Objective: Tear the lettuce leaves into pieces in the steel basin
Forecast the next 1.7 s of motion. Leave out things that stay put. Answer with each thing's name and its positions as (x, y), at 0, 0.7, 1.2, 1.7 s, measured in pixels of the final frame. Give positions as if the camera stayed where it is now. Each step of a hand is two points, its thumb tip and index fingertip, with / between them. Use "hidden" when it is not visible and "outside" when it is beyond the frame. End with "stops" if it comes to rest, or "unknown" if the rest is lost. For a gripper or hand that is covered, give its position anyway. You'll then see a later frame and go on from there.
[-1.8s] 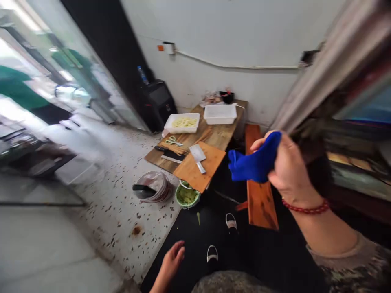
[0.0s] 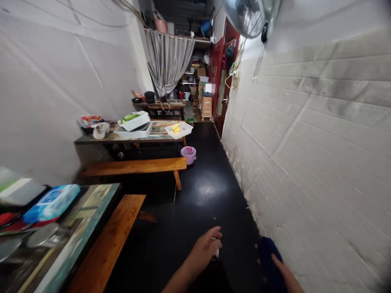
blue cloth: hidden (211, 140) (210, 126) (209, 119)
left hand: (220, 241)/(221, 229) (190, 152)/(190, 157) (190, 132)/(191, 135) (185, 133)/(185, 136)

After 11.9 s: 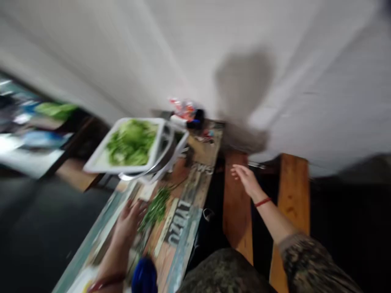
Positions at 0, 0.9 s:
left hand: (134, 206)/(131, 202) outside
right hand: (233, 168)/(231, 167) (153, 190)/(157, 190)

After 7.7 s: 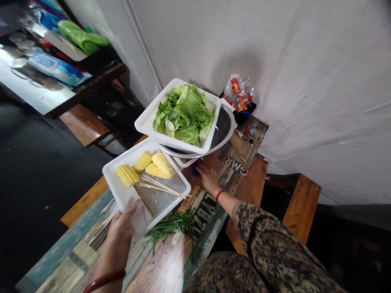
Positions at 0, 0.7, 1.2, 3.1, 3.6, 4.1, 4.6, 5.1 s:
blue cloth: (196, 170) (199, 205) outside outside (185, 217) (156, 282) outside (139, 260)
white tray of corn and skewers: (147, 184) (150, 182) (145, 198) stops
pile of green chive scraps: (173, 225) (173, 225) (173, 225) (173, 225) (164, 231) outside (117, 291) (119, 289)
left hand: (140, 204)/(136, 196) (147, 207)/(145, 202) outside outside outside outside outside outside
right hand: (204, 176)/(197, 169) (210, 207)/(200, 200) (118, 291)/outside outside/(116, 289) (193, 225)/(187, 213) (161, 282)/(153, 267) outside (154, 258)/(144, 246)

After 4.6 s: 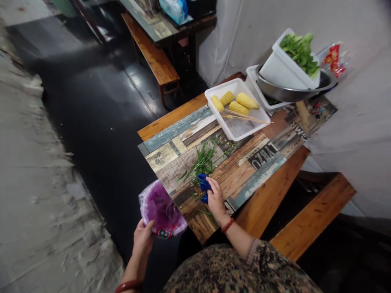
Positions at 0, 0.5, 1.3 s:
blue cloth: (205, 187) (212, 158) (202, 149)
pile of green chive scraps: (202, 165) (200, 167) (199, 174)
right hand: (214, 189)/(210, 176) (223, 160)/(217, 150) (209, 154)/(202, 147)

